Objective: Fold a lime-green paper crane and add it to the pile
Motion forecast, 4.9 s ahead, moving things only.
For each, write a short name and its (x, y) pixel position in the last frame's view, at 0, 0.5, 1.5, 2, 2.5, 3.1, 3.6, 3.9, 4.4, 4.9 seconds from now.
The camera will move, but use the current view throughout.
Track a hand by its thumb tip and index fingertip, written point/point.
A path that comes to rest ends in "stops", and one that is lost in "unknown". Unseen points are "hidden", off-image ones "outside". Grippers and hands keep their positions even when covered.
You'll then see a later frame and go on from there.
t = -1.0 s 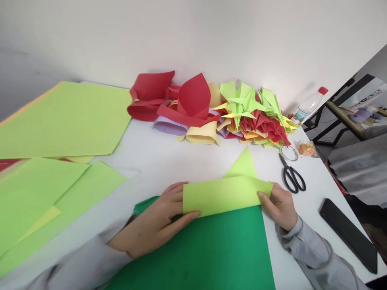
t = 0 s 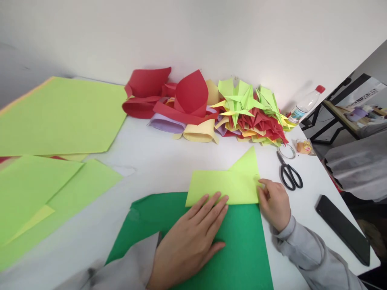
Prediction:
lime-green folded paper: (229, 184) (229, 185) (223, 174) stops
left hand: (225, 240)/(230, 208) (225, 242)/(234, 206) (224, 200)/(231, 182) (222, 201)/(229, 181) (226, 203)/(229, 179) (227, 206)/(231, 179) stops
right hand: (261, 187)/(258, 183) (260, 186)/(258, 180) (245, 203)/(241, 199) (232, 225)/(228, 212) (228, 228)/(226, 214) (254, 189)/(246, 186) (252, 192)/(242, 188) (251, 191)/(241, 188) (252, 194)/(240, 188) (249, 195)/(240, 191)

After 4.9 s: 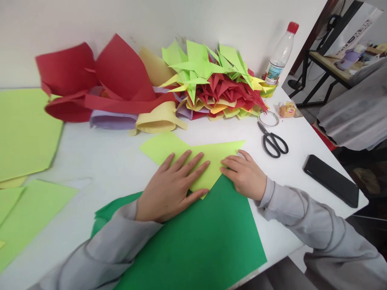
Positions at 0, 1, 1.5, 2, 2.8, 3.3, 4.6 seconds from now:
lime-green folded paper: (195, 162) (195, 162) (196, 161) (198, 162) (193, 169) (197, 168) (197, 170)
left hand: (207, 190)/(210, 163) (209, 197)/(211, 162) (210, 198)/(211, 163) (207, 194)/(208, 162) (214, 197)/(216, 169) (213, 192)/(216, 167) (188, 182)/(188, 152)
right hand: (231, 174)/(220, 172) (232, 168)/(220, 168) (220, 186)/(210, 182) (212, 207)/(202, 189) (219, 200)/(224, 193) (215, 200)/(220, 186) (213, 198)/(219, 185)

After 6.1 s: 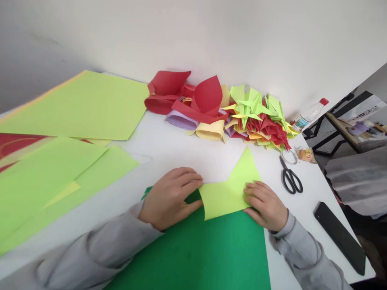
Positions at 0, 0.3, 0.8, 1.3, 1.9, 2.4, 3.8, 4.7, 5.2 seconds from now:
lime-green folded paper: (233, 192) (231, 192) (227, 192) (226, 196) (227, 196) (232, 194) (230, 195) (231, 193) (231, 191)
left hand: (204, 193)/(206, 187) (203, 201)/(205, 199) (205, 217)/(217, 223) (199, 228)/(209, 231) (185, 234)/(198, 241) (217, 241)/(230, 219) (192, 234)/(220, 228) (220, 245)/(229, 234) (232, 250)/(241, 223)
right hand: (243, 212)/(244, 203) (242, 198)/(243, 199) (213, 199)/(228, 171) (211, 191)/(219, 184) (212, 187)/(222, 185) (211, 187)/(221, 186) (215, 182)/(222, 183) (215, 181)/(220, 180) (219, 176)/(221, 178)

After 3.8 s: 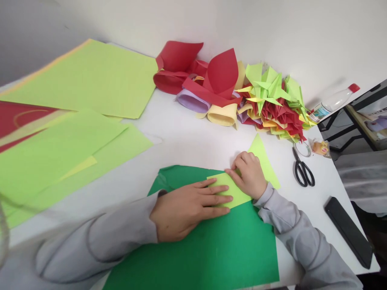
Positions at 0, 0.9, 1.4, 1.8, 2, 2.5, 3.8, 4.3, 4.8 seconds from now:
lime-green folded paper: (242, 182) (243, 180) (243, 179) (242, 179) (242, 180) (243, 182) (245, 170) (241, 160) (241, 155)
left hand: (205, 215)/(232, 213) (233, 229)/(241, 219) (243, 234)/(252, 210) (237, 228)/(244, 214) (229, 232)/(233, 225) (229, 213)/(220, 216) (221, 194)/(234, 191) (215, 178)/(226, 177) (214, 172)/(225, 173)
right hand: (226, 168)/(233, 170) (226, 168)/(231, 167) (231, 163)/(232, 165) (230, 165)/(232, 166) (231, 164)/(232, 166) (235, 161)/(233, 166) (245, 188)/(245, 189) (262, 174)/(260, 173) (267, 171)/(264, 170)

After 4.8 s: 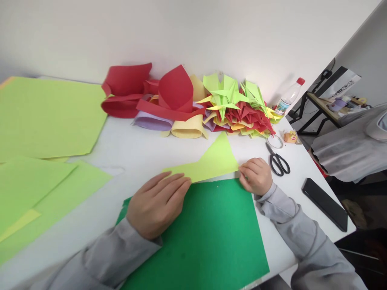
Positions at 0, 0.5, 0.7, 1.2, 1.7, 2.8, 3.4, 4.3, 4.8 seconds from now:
lime-green folded paper: (210, 164) (187, 176) (185, 179) (205, 168) (214, 159) (218, 163) (217, 166) stops
left hand: (183, 188)/(194, 185) (200, 205)/(210, 200) (203, 206)/(212, 203) (192, 185)/(199, 189) (170, 171)/(177, 174) (181, 177)/(181, 173) (181, 176)/(175, 190) (179, 179)/(180, 187) (175, 181)/(178, 191)
right hand: (240, 171)/(238, 172) (213, 201)/(216, 201) (212, 201)/(215, 202) (232, 184)/(227, 184) (243, 171)/(236, 170) (249, 161)/(246, 166) (245, 160)/(245, 165) stops

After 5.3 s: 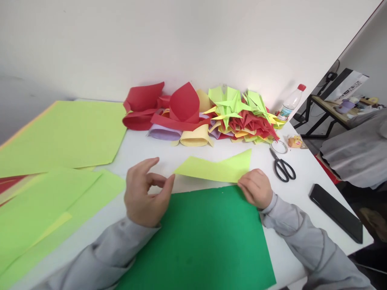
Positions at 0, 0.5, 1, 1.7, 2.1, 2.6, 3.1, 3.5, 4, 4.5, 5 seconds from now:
lime-green folded paper: (218, 169) (202, 180) (198, 183) (195, 185) (190, 184) (194, 184) (197, 184) (212, 175) (222, 177) (223, 176) (229, 171)
left hand: (174, 175)/(169, 164) (215, 203)/(223, 202) (209, 200)/(217, 200) (211, 203)/(215, 202) (207, 200)/(211, 200) (211, 201)/(216, 199) (213, 207)/(220, 204) (207, 194)/(210, 194) (211, 200)/(216, 201) (209, 196)/(212, 198) (194, 184)/(197, 186)
right hand: (241, 184)/(237, 185) (223, 207)/(219, 208) (228, 200)/(223, 201) (227, 197)/(228, 199) (237, 187)/(233, 186) (223, 199)/(221, 199) (224, 203)/(221, 204) (238, 187)/(233, 188) (222, 198)/(220, 197) (228, 194)/(224, 194) (239, 186)/(231, 185)

